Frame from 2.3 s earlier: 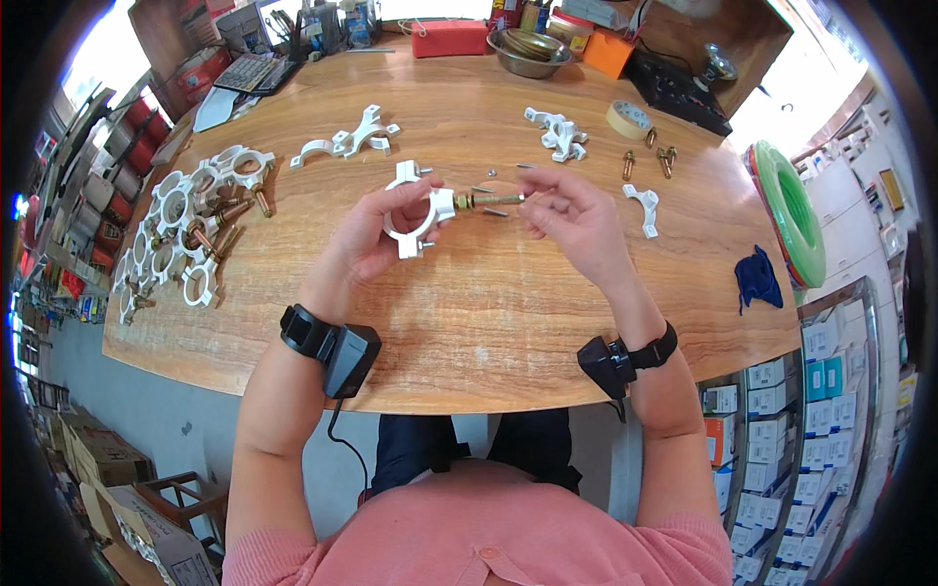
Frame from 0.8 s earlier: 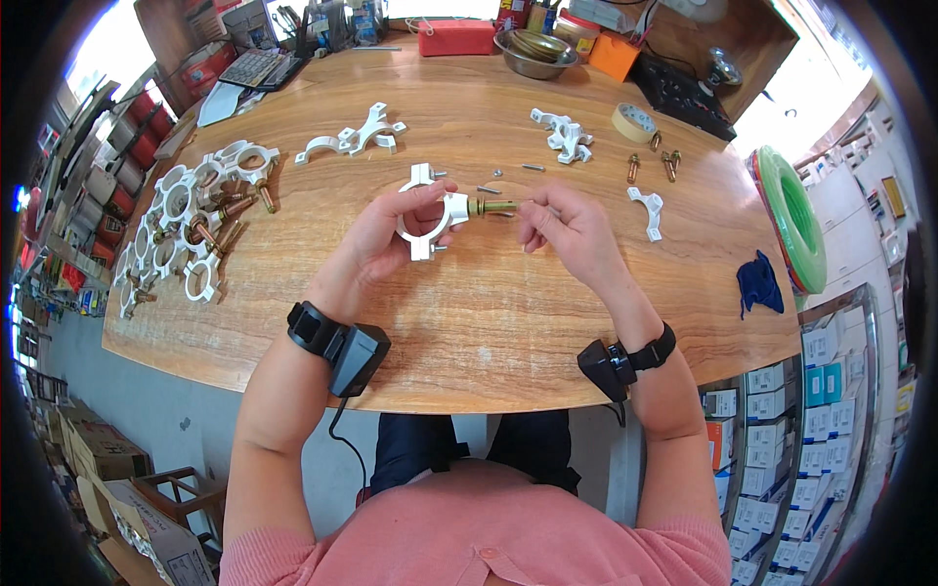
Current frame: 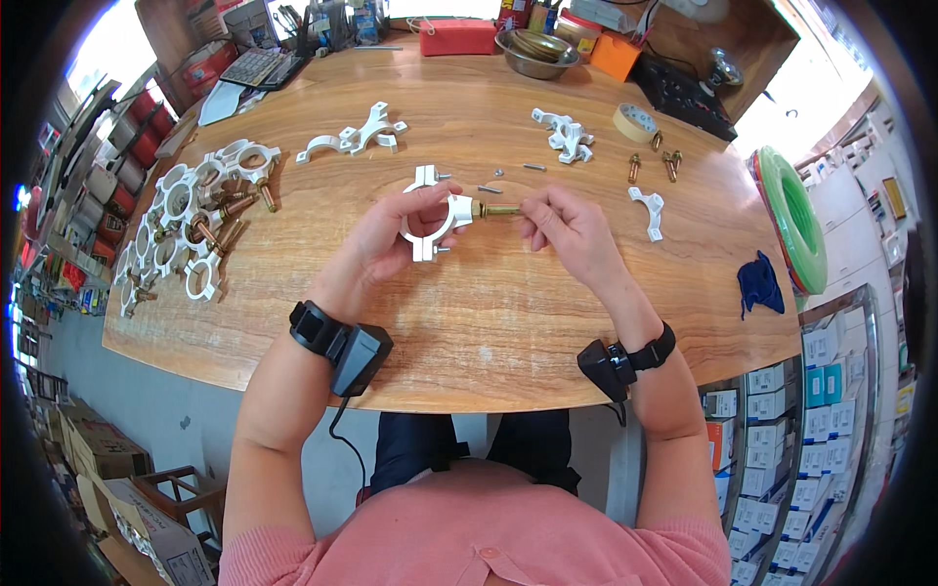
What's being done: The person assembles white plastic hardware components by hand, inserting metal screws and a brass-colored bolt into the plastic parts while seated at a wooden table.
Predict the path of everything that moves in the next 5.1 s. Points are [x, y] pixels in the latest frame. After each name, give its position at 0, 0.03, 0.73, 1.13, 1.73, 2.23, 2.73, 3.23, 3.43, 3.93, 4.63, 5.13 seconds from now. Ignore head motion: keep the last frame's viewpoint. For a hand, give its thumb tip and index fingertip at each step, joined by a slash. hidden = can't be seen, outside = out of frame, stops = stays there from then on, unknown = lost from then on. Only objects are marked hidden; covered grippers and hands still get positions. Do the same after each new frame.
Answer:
white ring pipe clamp: [431, 214] [429, 214] [428, 214] [329, 181] [184, 183] [189, 182] stops
brass expansion bolt: [498, 211] [496, 210] [495, 206] [412, 141] hidden hidden hidden hidden hidden hidden hidden hidden
white clamp half with socket: [575, 141] [575, 141] [575, 141] [575, 141] [575, 141] [575, 141] [575, 141] [575, 141] [574, 139] [589, 128] [532, 249] [518, 254]
white clamp half with socket: [560, 141] [560, 141] [560, 141] [560, 141] [560, 141] [560, 141] [560, 141] [560, 141] [560, 141] [560, 141] [563, 144] [525, 148]
small silver screw: hidden hidden hidden hidden hidden hidden hidden hidden hidden hidden [529, 220] [514, 234]
left hand: [437, 186]/[458, 190] [437, 186]/[458, 190] [437, 182]/[458, 190] [341, 139]/[353, 158] [209, 156]/[198, 175] [224, 187]/[198, 150] [369, 134]/[358, 103] [522, 304]/[533, 250] [530, 317]/[540, 258] [541, 311]/[549, 258] [512, 234]/[523, 216] [498, 245]/[518, 226]
right hand: [523, 212]/[520, 208] [523, 212]/[520, 209] [524, 199]/[520, 220] [566, 169]/[549, 177] [575, 167]/[565, 172] [636, 138]/[624, 142] [683, 143]/[670, 139] [576, 165]/[579, 147] [586, 163]/[591, 150] [591, 153]/[597, 147] [579, 184]/[584, 156] [569, 205]/[564, 181]

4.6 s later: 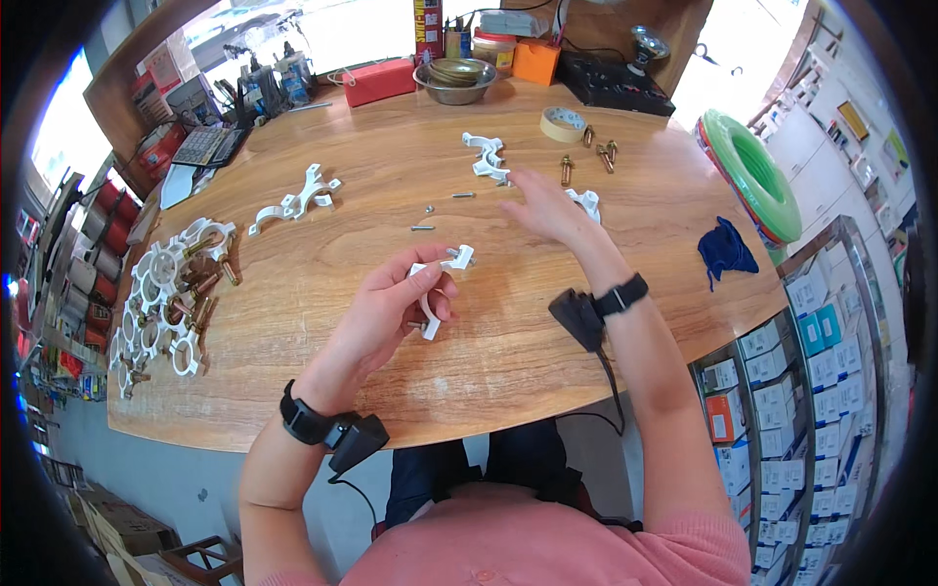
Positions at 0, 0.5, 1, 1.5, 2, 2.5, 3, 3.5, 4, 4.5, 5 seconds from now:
white clamp half with socket: [429, 284] [419, 292] [414, 296] [389, 277] [395, 269] [417, 287] [443, 269] [415, 265] [418, 278] stops
white clamp half with socket: [487, 167] [451, 181] stops
white plastic clamp half: [588, 202] [588, 202] [554, 201] stops
small silver screw: [451, 252] [440, 268] [443, 264] [434, 244] [438, 251] [442, 258] [439, 250] [435, 242] [439, 247] stops
left hand: [435, 269]/[449, 249] [426, 282]/[445, 259] [429, 283]/[448, 260] [403, 266]/[412, 234] [420, 269]/[418, 229] [401, 267]/[434, 243] [439, 293]/[421, 228] [435, 280]/[417, 225] [430, 272]/[424, 233] [438, 274]/[426, 242] [437, 273]/[425, 241]
right hand: [509, 202]/[509, 173] [503, 225]/[495, 202] [560, 209]/[571, 204] [429, 258]/[427, 275] [447, 247]/[444, 247] [440, 262]/[430, 250] [432, 257]/[446, 261] [445, 241]/[435, 242] [446, 238]/[442, 249] stops

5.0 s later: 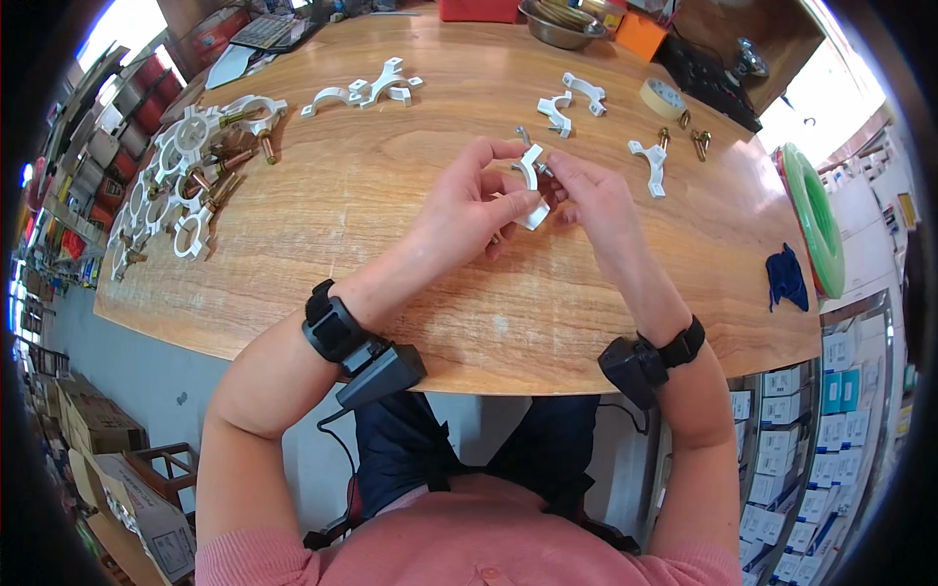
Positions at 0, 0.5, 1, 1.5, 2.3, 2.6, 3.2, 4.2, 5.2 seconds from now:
white clamp half with socket: [531, 183] [539, 186] [522, 174] [563, 154] [569, 151] [559, 169] [529, 184] [523, 181] [521, 182]
left hand: [532, 193]/[521, 156] [543, 197]/[532, 158] [539, 188]/[526, 149] [571, 187]/[557, 143] [581, 186]/[567, 144] [569, 185]/[571, 147] [535, 200]/[523, 159] [526, 193]/[514, 155] [526, 192]/[514, 154]
right hand: [550, 157]/[541, 172] [559, 168]/[551, 168] [564, 157]/[551, 152] [549, 189]/[563, 152] [540, 211]/[556, 157] [606, 186]/[600, 159] [560, 158]/[539, 167] [537, 166]/[522, 182] [533, 174]/[537, 167]

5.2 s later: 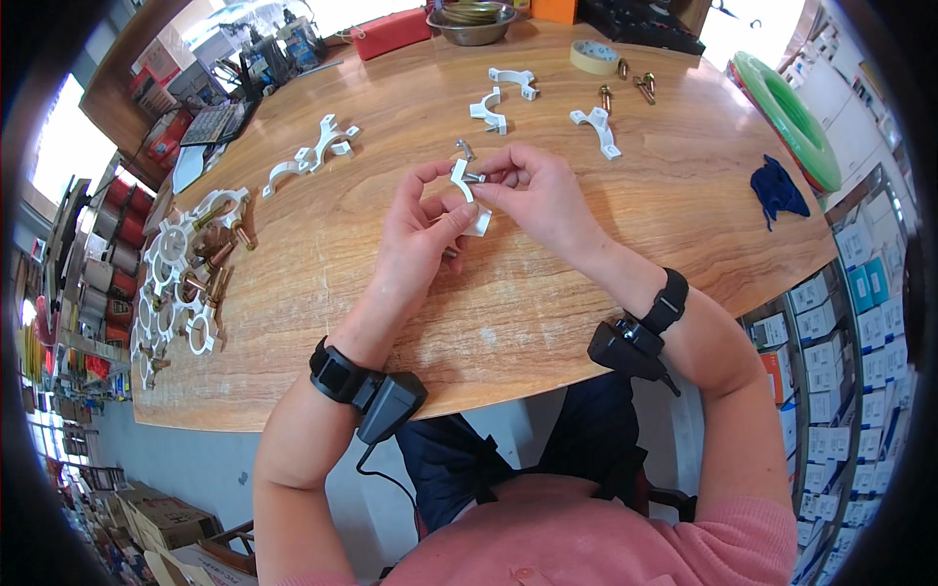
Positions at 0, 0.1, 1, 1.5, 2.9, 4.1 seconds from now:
white clamp half with socket: [467, 196] [463, 194] [451, 221] [447, 226] [443, 225] [481, 261]
small silver screw: [473, 177] [465, 175] [471, 183] [460, 189] [456, 185] [507, 171]
small silver nut: [482, 179] [473, 177] [512, 185] hidden hidden [508, 184]
left hand: [473, 205]/[454, 172] [471, 205]/[451, 170] [447, 197]/[468, 182] [449, 184]/[474, 179] [439, 182]/[469, 175] [469, 230]/[472, 201]
right hand: [475, 185]/[479, 176] [477, 179]/[480, 175] [511, 174]/[516, 165] [483, 175]/[465, 197] [483, 168]/[476, 191] [518, 170]/[512, 178]

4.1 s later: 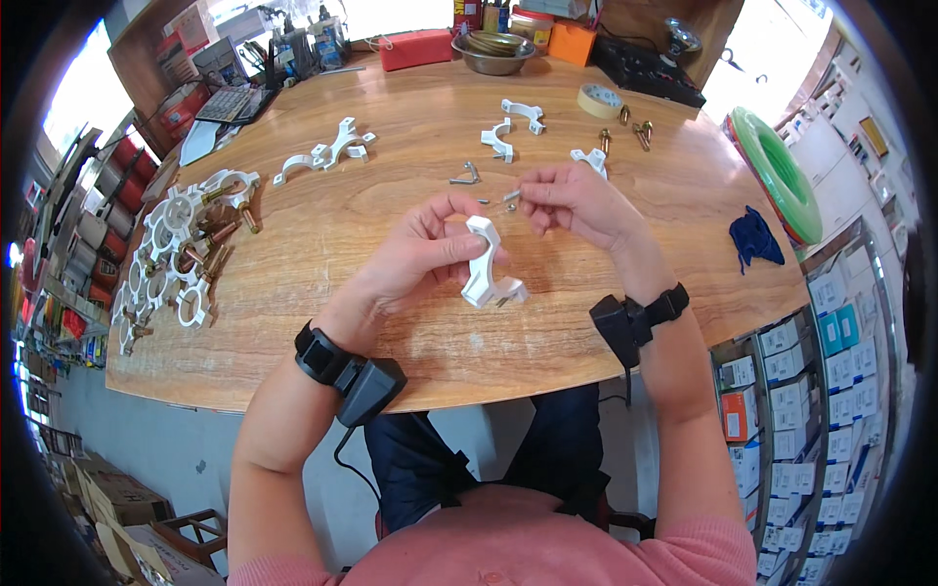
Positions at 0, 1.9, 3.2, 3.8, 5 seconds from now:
white clamp half with socket: [482, 270] [478, 210] stops
small silver screw: [511, 195] [486, 195] stops
left hand: [475, 240]/[481, 216] [482, 223]/[478, 181] [479, 217]/[470, 186] stops
right hand: [522, 195]/[515, 201] [491, 197]/[495, 208] [494, 188]/[491, 209] [498, 187]/[494, 205] [505, 174]/[493, 193]

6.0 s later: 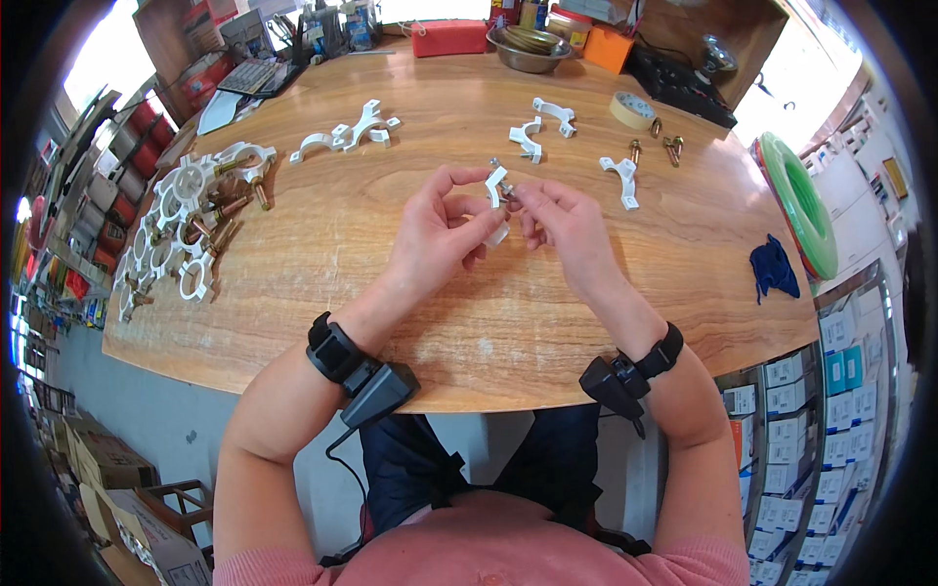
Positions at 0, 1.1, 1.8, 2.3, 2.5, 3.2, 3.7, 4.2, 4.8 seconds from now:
right hand: [517, 194]/[509, 202] [537, 180]/[514, 186] [535, 183]/[516, 185] [531, 187]/[512, 187] [535, 184]/[513, 189] [529, 189]/[509, 187] [532, 187]/[516, 182] [533, 184]/[513, 179] [519, 191]/[507, 202]

